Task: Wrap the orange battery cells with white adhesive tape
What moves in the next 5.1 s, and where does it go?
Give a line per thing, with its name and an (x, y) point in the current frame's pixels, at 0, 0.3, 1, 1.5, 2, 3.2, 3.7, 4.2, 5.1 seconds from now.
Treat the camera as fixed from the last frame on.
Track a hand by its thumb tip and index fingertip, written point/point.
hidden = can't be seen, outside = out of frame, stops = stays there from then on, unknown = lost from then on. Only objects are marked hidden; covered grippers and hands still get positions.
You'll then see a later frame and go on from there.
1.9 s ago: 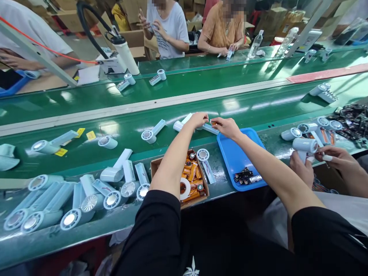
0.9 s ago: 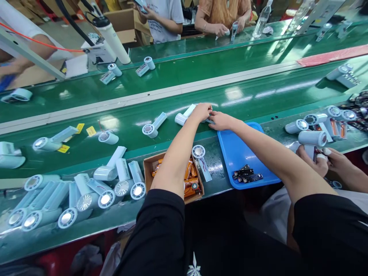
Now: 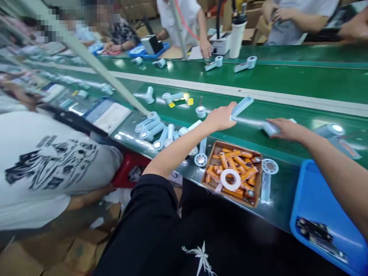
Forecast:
white tape roll: (231, 179) (231, 179) (231, 178) (225, 166) (220, 185) (231, 194) (241, 203) (233, 185) (233, 185)
orange battery cell: hidden hidden hidden hidden hidden (266, 211) (277, 208) outside (342, 133)
light blue fan housing: (237, 111) (135, 143) (148, 148) stops
light blue fan housing: (273, 128) (256, 127) (204, 134) (208, 134) stops
light blue fan housing: (268, 175) (268, 175) (268, 175) (268, 175) (268, 175) (268, 175) (268, 175) (269, 185) (288, 140)
left hand: (229, 124)/(230, 109) (139, 145)/(139, 139) (224, 195)/(231, 186) (220, 176)/(226, 175) (211, 185)/(221, 184) (220, 198)/(233, 199) (237, 209)/(245, 205) (267, 188)/(268, 183) (279, 140)/(277, 139)
right hand: (263, 138)/(263, 123) (248, 136)/(251, 115) (203, 133)/(208, 128) (244, 203)/(251, 188) (216, 216)/(217, 216) (262, 200)/(255, 180) (280, 197)/(285, 179) (359, 246)/outside (321, 131)/(332, 123)

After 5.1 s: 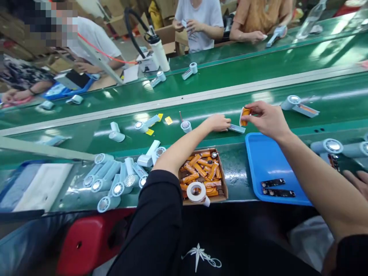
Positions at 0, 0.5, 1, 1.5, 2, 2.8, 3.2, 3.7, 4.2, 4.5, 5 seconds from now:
white tape roll: (196, 192) (196, 192) (196, 192) hidden hidden (187, 196) (166, 200) (178, 203) (188, 197) (199, 188) (211, 178)
orange battery cell: (246, 116) (240, 120) (236, 123) hidden hidden (255, 121) stops
orange battery cell: hidden hidden hidden hidden hidden hidden hidden (185, 186) (192, 196) (244, 167) (242, 147)
light blue fan housing: (232, 126) (230, 127) (232, 125) (234, 124) (238, 124) (245, 120) stops
light blue fan housing: (146, 124) (146, 124) (146, 124) (146, 124) (146, 124) (146, 124) (146, 124) (146, 124) (146, 124) (146, 124) (191, 122)
left hand: (226, 130)/(226, 129) (225, 127)/(227, 126) (234, 121)/(235, 120) (236, 120)/(238, 120) (240, 119)/(242, 119) (193, 207)/(194, 201) (165, 210)/(171, 206) (170, 215)/(183, 209) (189, 214)/(196, 205) (201, 200)/(200, 190) (186, 127)/(189, 126)
right hand: (240, 116)/(244, 107) (240, 122)/(239, 117) (237, 127)/(235, 123) (237, 127)/(237, 124) (240, 127)/(242, 124) (213, 179)/(212, 171) (193, 211)/(194, 204) (189, 186)/(185, 178) (197, 184)/(199, 170) (257, 147)/(262, 134) (251, 151)/(258, 135)

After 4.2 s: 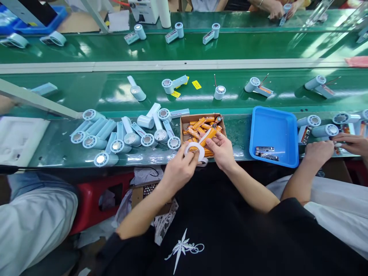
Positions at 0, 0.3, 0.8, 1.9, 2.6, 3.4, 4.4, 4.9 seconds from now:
white tape roll: (194, 151) (203, 146) (215, 138) (215, 138) (215, 138) (171, 144) (197, 150) (213, 152)
orange battery cell: (210, 136) (276, 90) (271, 76) hidden hidden (263, 67) stops
orange battery cell: hidden hidden hidden hidden hidden hidden (208, 142) (266, 95)
light blue fan housing: (173, 84) (173, 84) (197, 84) (205, 98) (217, 98) (249, 73) stops
left hand: (196, 163)/(203, 156) (207, 154)/(205, 147) (190, 92)/(192, 93) (209, 96)/(210, 97) (217, 93)/(217, 92) (176, 154)/(183, 147) (193, 154)/(198, 150) (210, 160)/(212, 154)
right hand: (210, 133)/(208, 126) (272, 97)/(275, 89) (261, 107)/(269, 93) (209, 107)/(209, 105) (218, 104)/(215, 101) (201, 173)/(209, 173) (210, 146)/(205, 137) (258, 101)/(261, 95)

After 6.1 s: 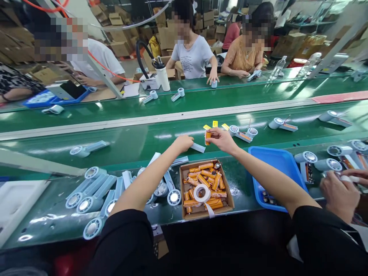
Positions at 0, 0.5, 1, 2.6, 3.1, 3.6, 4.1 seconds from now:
orange battery cell: (208, 137) (204, 139) hidden (188, 130) stops
light blue fan housing: (194, 146) (197, 147) (198, 147) (186, 137) stops
yellow label tag: (207, 127) (207, 127) (207, 127) (207, 127) (220, 127) (229, 166) (230, 162)
left hand: (188, 146)/(190, 148) (193, 149)/(194, 149) (198, 141)/(198, 142) outside unknown
right hand: (206, 141)/(207, 133) (201, 143)/(199, 138) (199, 150)/(198, 147) (223, 128)/(226, 128) (223, 129)/(225, 126) (235, 167)/(230, 156) (211, 216)/(212, 205)

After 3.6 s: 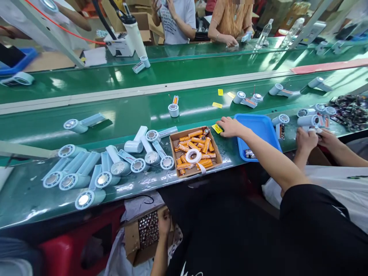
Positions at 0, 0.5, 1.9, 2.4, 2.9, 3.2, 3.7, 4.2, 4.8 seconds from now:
white tape roll: (193, 156) (198, 152) (190, 163) (199, 167) (205, 166) (207, 159) (187, 152) (201, 157) (201, 157)
orange battery cell: hidden hidden (207, 145) (220, 142) (209, 154) (220, 149) (263, 114) (270, 137) (195, 98)
light blue fan housing: (83, 123) (83, 123) (83, 123) (83, 123) (83, 123) (83, 123) (83, 123) (141, 118) (179, 114)
left hand: (170, 207)/(173, 211) (198, 159)/(197, 157) (195, 171)/(196, 167) (195, 176)/(204, 172) (203, 175)/(208, 170) (200, 166)/(211, 160) (194, 161)/(198, 156) unknown
right hand: (222, 134)/(217, 124) (202, 172)/(203, 164) (203, 126)/(199, 130) (221, 134)/(214, 135) (207, 143)/(202, 142) (221, 157)/(209, 145) (264, 115)/(269, 106) (270, 140)/(267, 135) (195, 100)/(191, 90)

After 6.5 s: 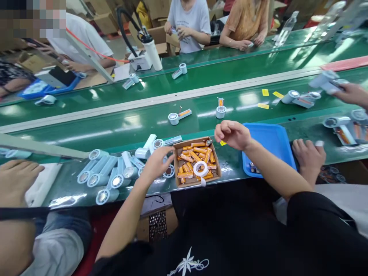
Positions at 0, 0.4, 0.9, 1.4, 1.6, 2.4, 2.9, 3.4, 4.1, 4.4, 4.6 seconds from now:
white tape roll: (200, 169) (200, 169) (200, 169) (201, 168) (200, 169) (168, 192) (171, 182) (187, 166) (196, 152) (186, 152) (187, 153)
orange battery cell: hidden hidden hidden hidden hidden (185, 159) (184, 165) (223, 142) (221, 151) (219, 151) (224, 147)
left hand: (173, 153)/(175, 148) (164, 186)/(165, 181) (166, 185)/(166, 179) (198, 176)/(202, 169) (201, 175)/(203, 173) (176, 199)/(175, 191) (178, 189)/(177, 184) (193, 172)/(190, 169) (207, 163)/(199, 151) (205, 160)/(192, 151) (206, 159)/(193, 151)
right hand: (224, 126)/(229, 134) (238, 138)/(243, 152) (244, 144)/(249, 159) (241, 148)/(246, 163) (243, 148)/(244, 163) (184, 163)/(183, 157) (187, 160)/(187, 153) (223, 145)/(223, 139) (228, 149)/(225, 146) (226, 146)/(225, 143) (230, 146)/(225, 142)

